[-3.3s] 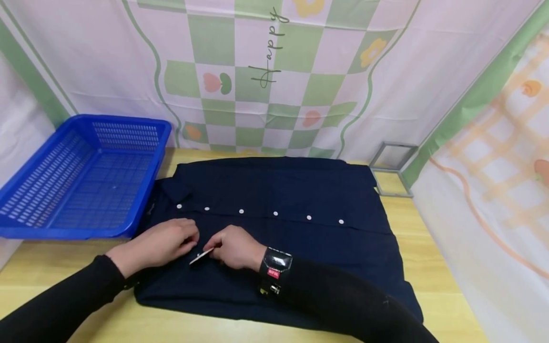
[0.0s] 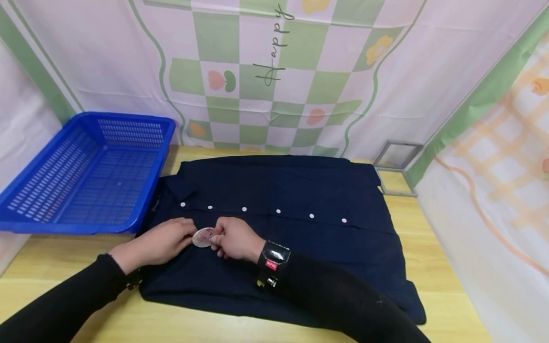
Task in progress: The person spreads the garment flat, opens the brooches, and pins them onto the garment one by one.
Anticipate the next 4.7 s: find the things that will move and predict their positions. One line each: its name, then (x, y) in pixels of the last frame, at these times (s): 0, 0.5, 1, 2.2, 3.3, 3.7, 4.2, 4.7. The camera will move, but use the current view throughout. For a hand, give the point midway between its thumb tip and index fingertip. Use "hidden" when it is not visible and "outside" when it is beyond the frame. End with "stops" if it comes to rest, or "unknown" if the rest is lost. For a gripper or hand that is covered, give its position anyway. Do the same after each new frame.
round pink and white brooch: (204, 237) (204, 242) (203, 249) (203, 255) (203, 256) (203, 256) (202, 255) (201, 249)
left hand: (207, 241) (207, 244) (208, 249) (210, 257) (211, 260) (211, 261) (211, 258) (210, 248)
right hand: (224, 240) (223, 244) (224, 252) (224, 256) (225, 257) (225, 257) (224, 256) (222, 250)

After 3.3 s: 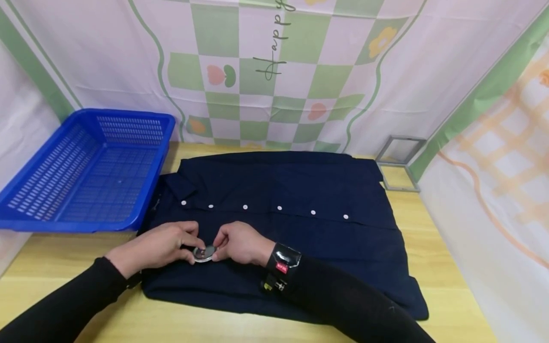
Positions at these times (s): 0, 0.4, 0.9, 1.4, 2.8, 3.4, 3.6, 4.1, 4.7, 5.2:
round pink and white brooch: (204, 253) (204, 254) (203, 252) (203, 246) (203, 237) (205, 241) stops
left hand: (213, 258) (212, 259) (212, 255) (212, 246) (210, 235) (212, 239) (213, 240) (213, 250) unknown
right hand: (226, 255) (226, 254) (225, 253) (224, 248) (225, 237) (227, 243) (237, 255) (286, 272) (358, 278) (370, 278)

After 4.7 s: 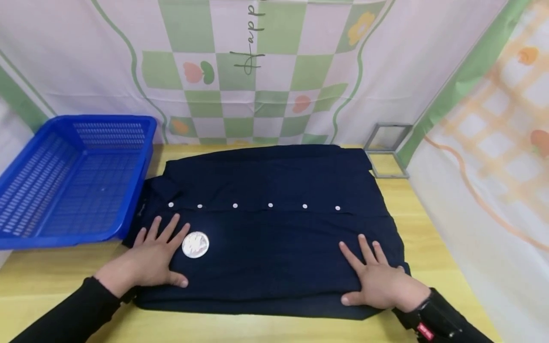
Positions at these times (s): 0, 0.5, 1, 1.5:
right hand: (350, 270) (362, 268) stops

